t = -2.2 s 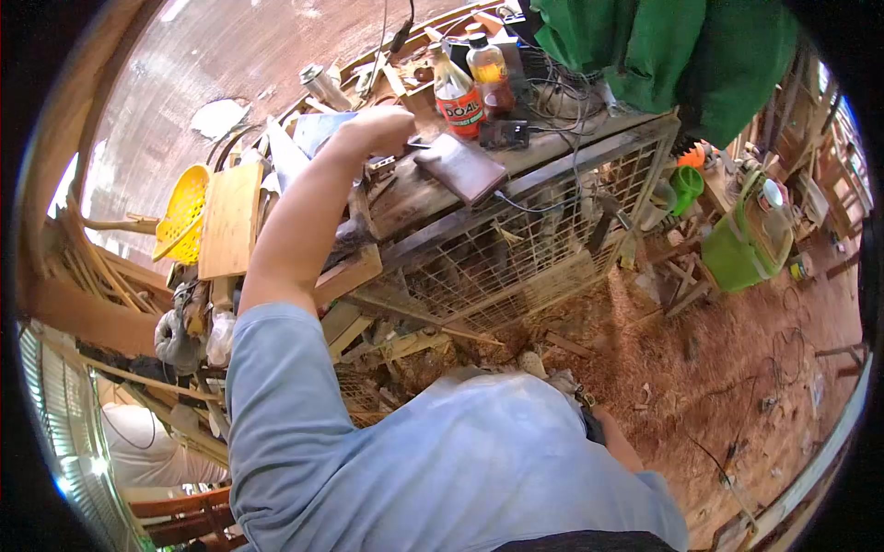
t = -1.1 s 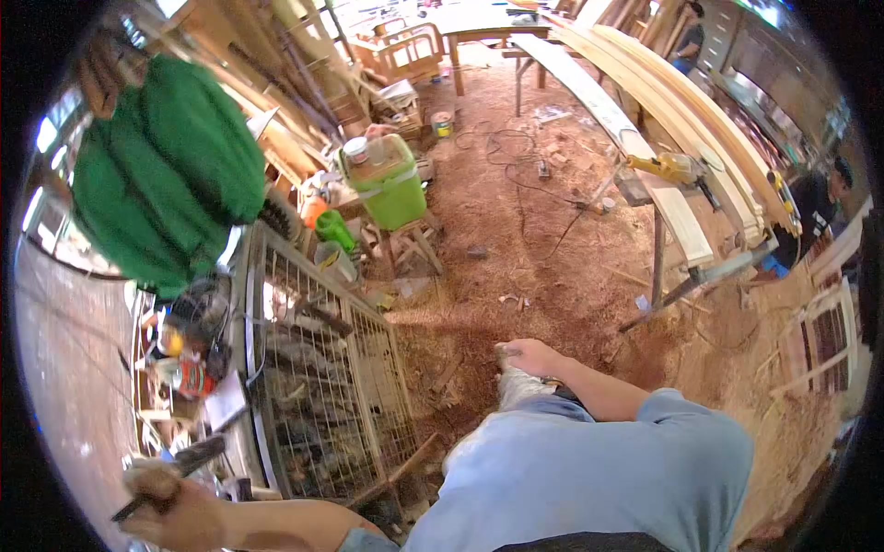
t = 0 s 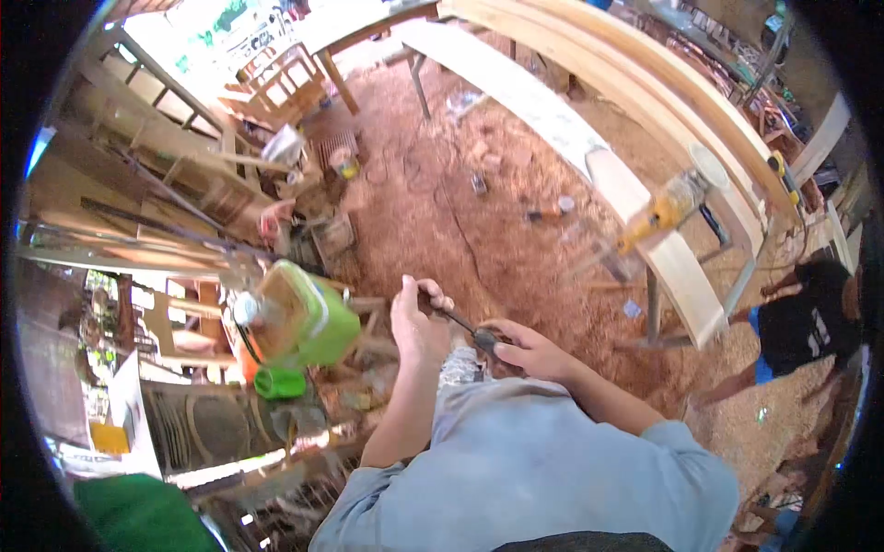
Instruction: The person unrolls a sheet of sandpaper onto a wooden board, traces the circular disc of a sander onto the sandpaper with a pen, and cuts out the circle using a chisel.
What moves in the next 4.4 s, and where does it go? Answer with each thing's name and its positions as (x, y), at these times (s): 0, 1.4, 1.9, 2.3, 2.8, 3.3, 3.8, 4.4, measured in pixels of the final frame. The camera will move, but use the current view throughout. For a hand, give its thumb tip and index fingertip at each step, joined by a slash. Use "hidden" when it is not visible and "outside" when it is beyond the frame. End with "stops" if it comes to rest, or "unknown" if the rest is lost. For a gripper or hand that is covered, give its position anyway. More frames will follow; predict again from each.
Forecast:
chisel with dark handle: (467, 327) (610, 136) (626, 133) (633, 144) (638, 150) (629, 116) (590, 100) (585, 111)
long white printed sandpaper sheet: (508, 83) (508, 83) (519, 86) (518, 80) (519, 98) (517, 102) (521, 101) (528, 104)
left hand: (402, 270)/(426, 282) (531, 125)/(534, 134) (546, 133)/(544, 137) (541, 126)/(535, 127) (516, 140)/(512, 145) (512, 132)/(508, 146) (551, 79)/(547, 87) (554, 78)/(544, 82)
right hand: (495, 343)/(480, 325) (594, 123)/(588, 126) (610, 130)/(609, 127) (611, 141)/(607, 142) (630, 153)/(622, 155) (624, 119)/(612, 119) (595, 95)/(584, 109) (594, 99)/(585, 110)

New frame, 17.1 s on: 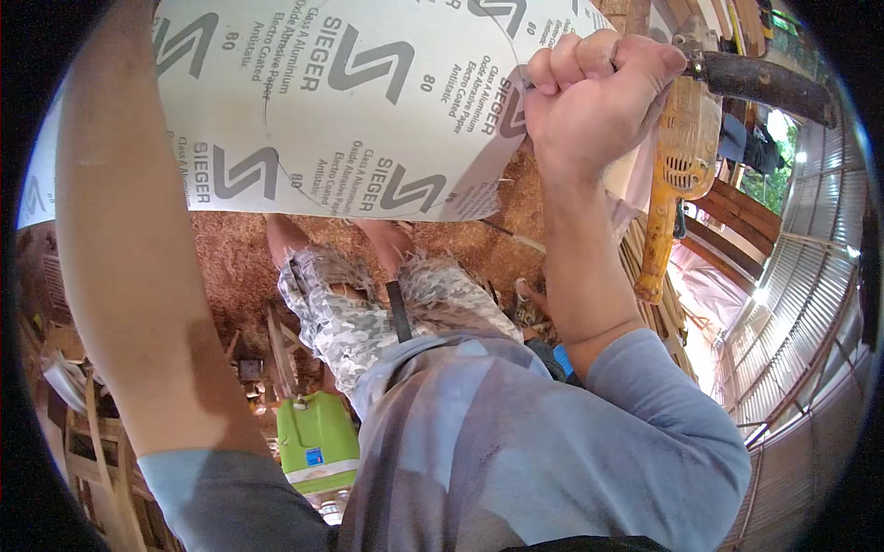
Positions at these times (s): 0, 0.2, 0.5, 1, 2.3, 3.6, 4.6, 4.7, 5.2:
chisel with dark handle: hidden hidden (693, 106) (641, 76) (630, 23) (614, 65) (596, 176) (564, 160) (622, 155)

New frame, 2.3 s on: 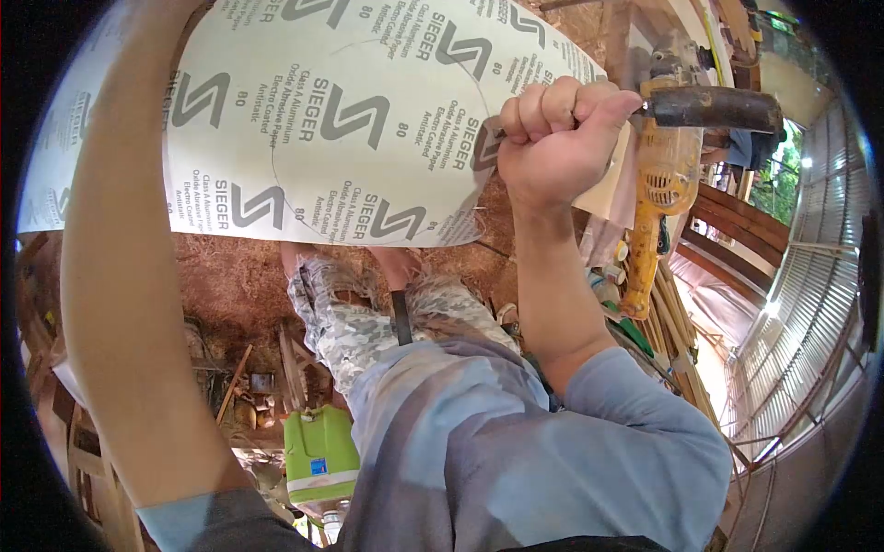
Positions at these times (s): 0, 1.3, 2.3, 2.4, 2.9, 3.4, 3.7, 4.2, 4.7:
chisel with dark handle: (644, 109) (629, 148) (610, 231) (586, 221) (631, 212) (800, 221) (858, 319) (838, 311) (573, 237)
right hand: (640, 96)/(582, 114) (623, 121)/(567, 153) (605, 249)/(609, 230) (591, 235)/(597, 218) (616, 217)/(605, 222) (798, 234)/(778, 221) (862, 306)/(859, 293) (842, 298)/(838, 280) (572, 223)/(541, 223)

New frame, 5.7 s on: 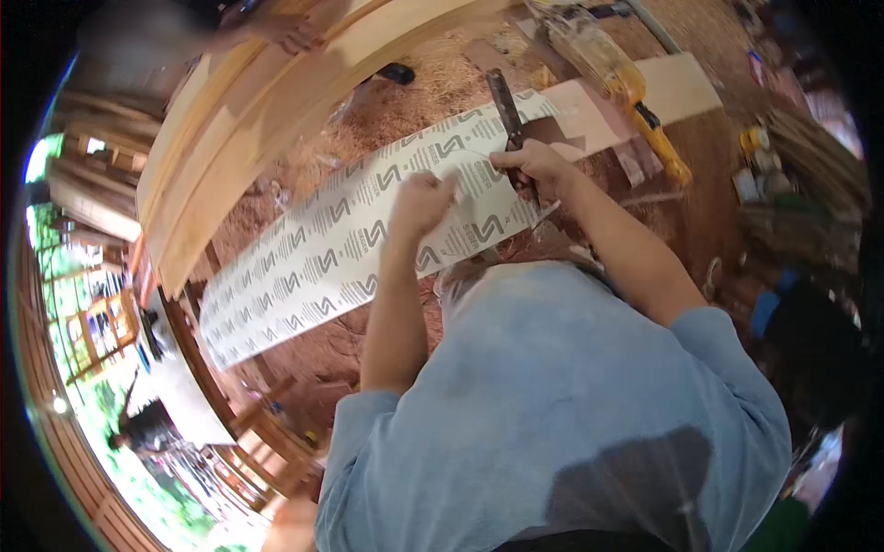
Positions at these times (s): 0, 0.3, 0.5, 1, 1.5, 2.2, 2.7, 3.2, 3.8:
chisel with dark handle: (515, 138) (506, 144) (508, 144) (510, 150) (490, 140) (468, 141) (427, 163) (365, 188) (350, 160)
long white printed sandpaper sheet: (366, 232) (374, 228) (370, 225) (373, 232) (356, 230) (336, 244) (326, 256) (305, 266) (310, 267)
left hand: (447, 163)/(434, 185) (469, 175)/(447, 201) (468, 178)/(447, 204) (507, 249)/(505, 261) (420, 244)/(418, 234) (308, 308)/(310, 310) (289, 322)/(291, 328) (265, 321)/(271, 323) (311, 195)/(306, 194)
right hand: (491, 157)/(499, 166) (486, 164)/(492, 168) (488, 165)/(493, 168) (499, 180)/(503, 182) (484, 170)/(489, 169) (469, 172)/(473, 172) (422, 194)/(431, 193) (367, 214)/(385, 205) (339, 164)/(341, 179)

